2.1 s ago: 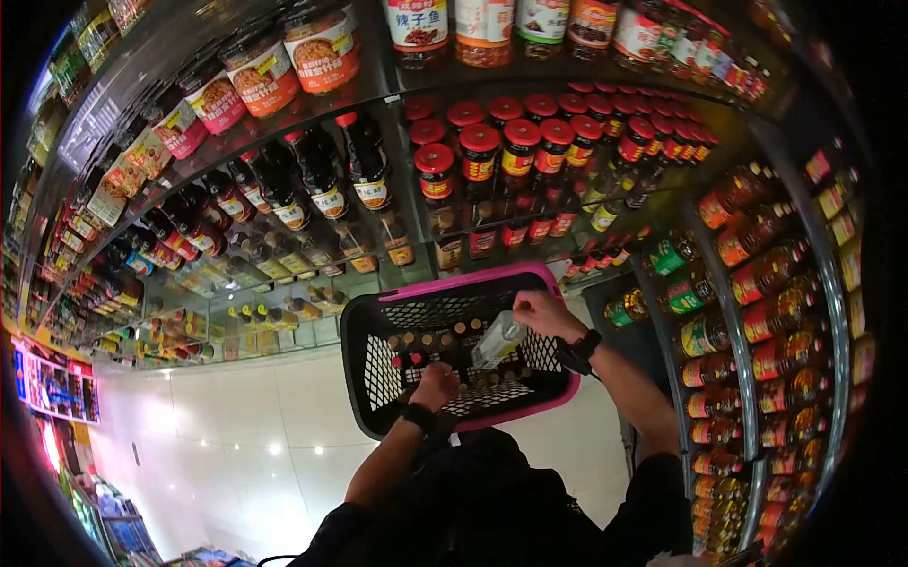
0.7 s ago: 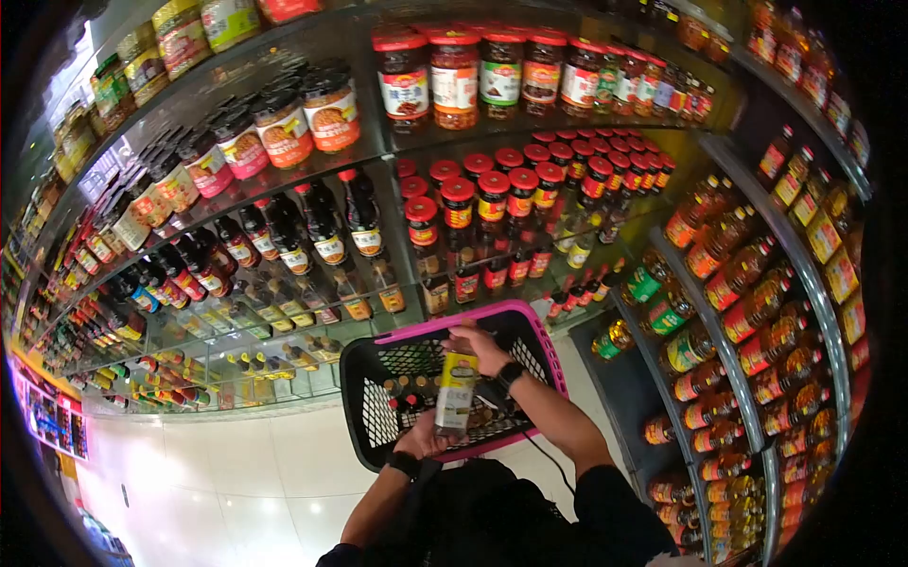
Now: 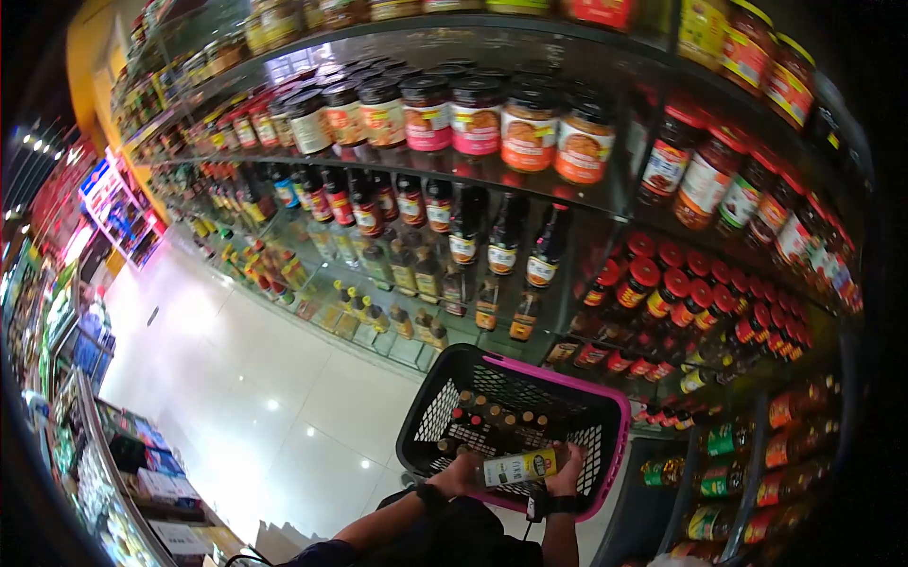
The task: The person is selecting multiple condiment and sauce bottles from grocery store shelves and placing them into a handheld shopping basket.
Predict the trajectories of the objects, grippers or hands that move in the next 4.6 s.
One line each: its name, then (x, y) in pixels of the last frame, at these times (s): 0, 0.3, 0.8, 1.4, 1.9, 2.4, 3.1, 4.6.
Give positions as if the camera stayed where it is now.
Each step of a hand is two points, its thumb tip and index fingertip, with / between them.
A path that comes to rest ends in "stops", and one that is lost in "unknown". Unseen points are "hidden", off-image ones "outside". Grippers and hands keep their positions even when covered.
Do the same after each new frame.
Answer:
clear vinegar bottle with yellow and white label: (521, 466) (500, 462) (414, 455) (332, 419) (312, 361) (315, 337) (324, 314) (345, 278)
left hand: (482, 447)/(494, 450) (456, 484)/(453, 463) (338, 447)/(352, 450) (259, 413)/(275, 413) (246, 337)/(259, 337) (255, 300)/(263, 303) (268, 280)/(277, 268) (299, 239)/(307, 238)
right hand: (571, 440)/(568, 442) (538, 438)/(538, 441) (399, 439)/(398, 441) (302, 379)/(300, 380) (294, 305)/(295, 308) (299, 282)/(296, 284) (290, 279)/(296, 277) (295, 232)/(301, 226)

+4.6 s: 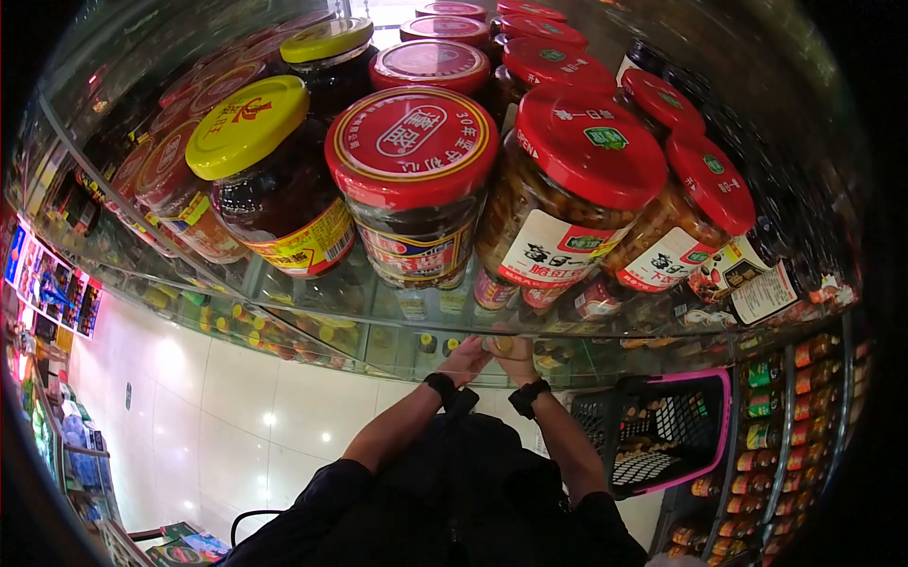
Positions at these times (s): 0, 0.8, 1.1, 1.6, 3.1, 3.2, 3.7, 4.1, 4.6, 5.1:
clear vinegar bottle with yellow and white label: (497, 342) (491, 322) (492, 320) hidden (479, 316) stops
left hand: (481, 338)/(486, 330) (472, 318)/(474, 327) (469, 318)/(475, 324) (463, 325)/(461, 334) (505, 466)/(506, 470) (508, 482)/(509, 485) (535, 536)/(539, 538) (572, 545)/(575, 547) (661, 468)/(662, 472) (673, 448)/(670, 452)
right hand: (489, 338)/(495, 326) (487, 310)/(500, 293) (486, 308)/(499, 293) (491, 315)/(511, 297) (562, 465)/(556, 468) (570, 476)/(565, 480) (592, 515)/(588, 518) (628, 524)/(624, 528) (685, 459)/(683, 459) (681, 399)/(683, 390)

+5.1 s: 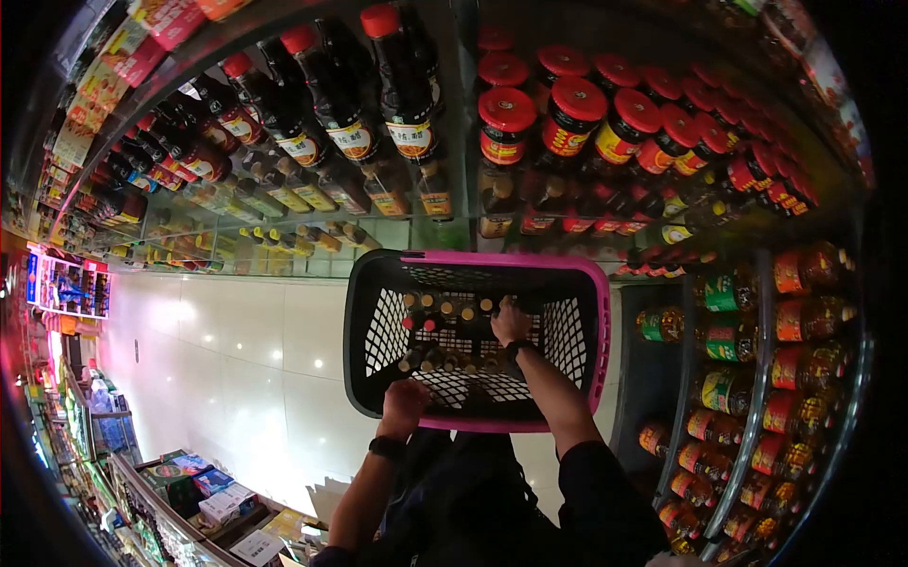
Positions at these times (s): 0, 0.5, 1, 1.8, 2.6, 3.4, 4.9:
dark vinegar bottle with yellow label and gold cap: (506, 306) (508, 312) (522, 331) (465, 359) (452, 381) (357, 400) (252, 321)
left hand: (422, 384)/(418, 389) (413, 397)/(411, 398) (432, 386)/(433, 390) (429, 400)/(444, 391) (417, 407)/(445, 408) (342, 435)/(363, 431) (217, 346)/(216, 327)
right hand: (495, 314)/(506, 301) (505, 299)/(509, 291) (528, 327)/(535, 322) (484, 338)/(501, 350) (435, 357)/(433, 356) (289, 404)/(293, 402) (243, 285)/(247, 287)

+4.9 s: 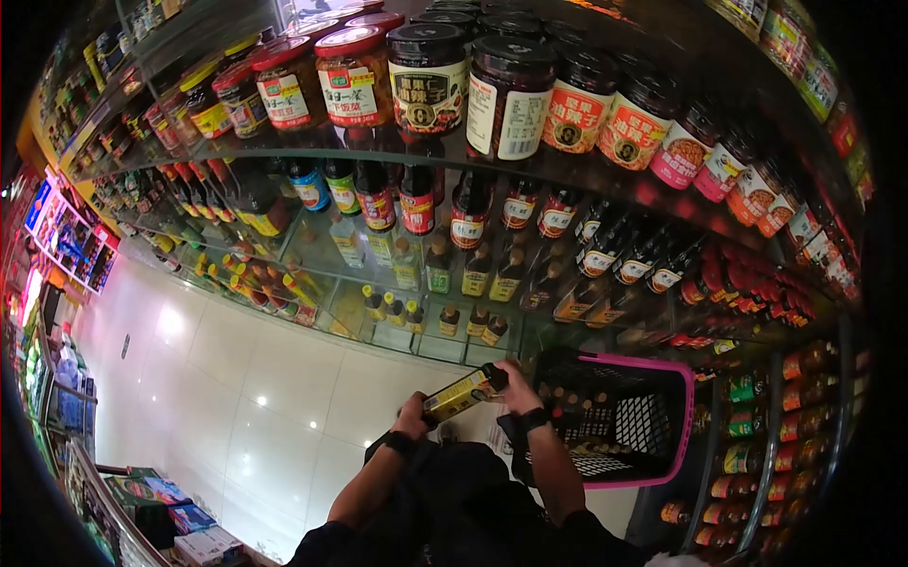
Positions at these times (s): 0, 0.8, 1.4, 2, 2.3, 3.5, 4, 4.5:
dark vinegar bottle with yellow label and gold cap: (463, 393) (494, 337) (503, 320) (512, 309) (511, 303) (507, 290) (502, 298) (502, 298)
left hand: (444, 417)/(430, 397) (469, 325)/(477, 320) (480, 309)/(485, 297) (484, 301)/(487, 291) (485, 292)/(488, 287) (476, 281)/(482, 281) (455, 294)/(462, 293) (430, 332)/(423, 336)
right hand: (494, 358)/(490, 360) (483, 327)/(493, 318) (493, 298)/(502, 291) (496, 285)/(503, 279) (495, 277)/(505, 274) (488, 262)/(515, 260) (503, 289)/(516, 282) (474, 367)/(484, 377)

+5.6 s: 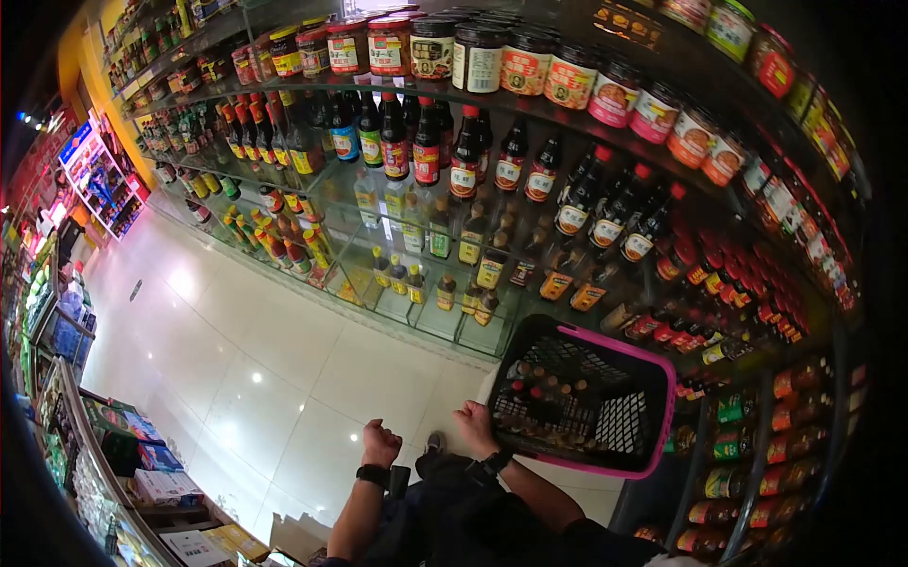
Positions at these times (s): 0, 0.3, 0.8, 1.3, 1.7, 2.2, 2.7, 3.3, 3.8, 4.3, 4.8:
dark bottle with red cap and red and white label: (533, 395) (533, 395) (533, 395) (533, 395) (533, 395) (533, 395) (529, 385) (567, 399) (613, 394) (610, 396) (587, 418)
left hand: (379, 416)/(375, 429) (409, 465)/(406, 479) (485, 470)/(481, 484) (558, 418)/(560, 423) (559, 422)/(554, 420) (556, 423)/(549, 412) (549, 408)/(546, 411) (553, 400)/(555, 407) (592, 400)/(597, 401) (608, 395)/(616, 394) (581, 423)/(592, 416)
right hand: (458, 411)/(471, 416) (487, 460)/(501, 464) (566, 472)/(580, 476) (637, 418)/(646, 423) (624, 409)/(626, 407) (600, 354)/(604, 343) (536, 372)/(538, 369) (588, 385)/(592, 383) (677, 347)/(676, 351) (672, 334)/(666, 345) (627, 369)/(626, 377)

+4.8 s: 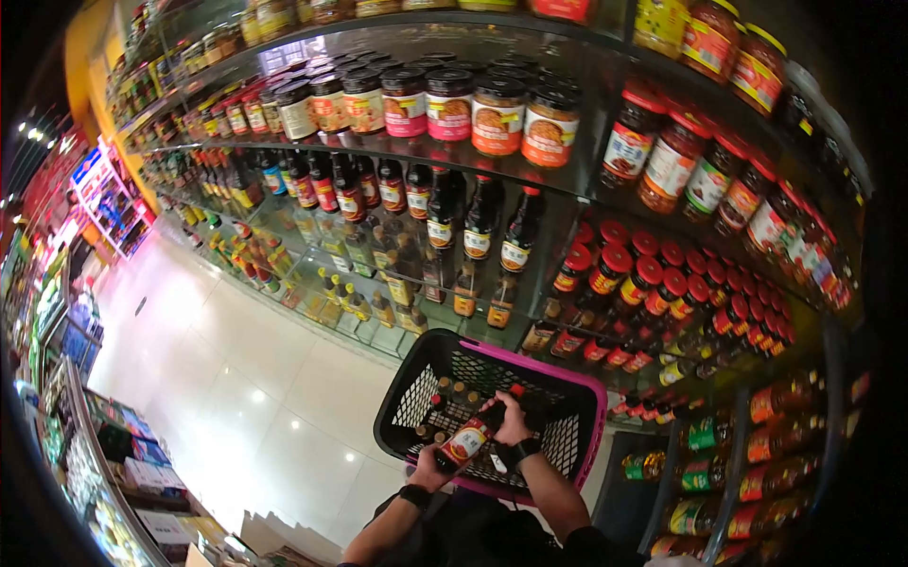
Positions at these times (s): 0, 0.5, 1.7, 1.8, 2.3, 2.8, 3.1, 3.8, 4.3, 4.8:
dark bottle with red cap and red and white label: (471, 435) (447, 440) (313, 289) (322, 265) (351, 209) (353, 195) stops
left hand: (443, 438)/(461, 433) (417, 451)/(434, 445) (283, 312)/(302, 313) (286, 291)/(305, 293) (320, 220)/(337, 227) (325, 207)/(340, 210) (328, 201)/(344, 203) (326, 201)/(342, 202) (308, 234)/(313, 236) (297, 354)/(297, 354)
right hand: (500, 386)/(499, 394) (461, 394)/(461, 399) (271, 253)/(276, 250) (281, 233)/(286, 228) (320, 176)/(324, 173) (325, 158)/(330, 158) (333, 155)/(337, 157) (322, 151)/(334, 146) (320, 204)/(328, 191) (346, 355)/(346, 353)

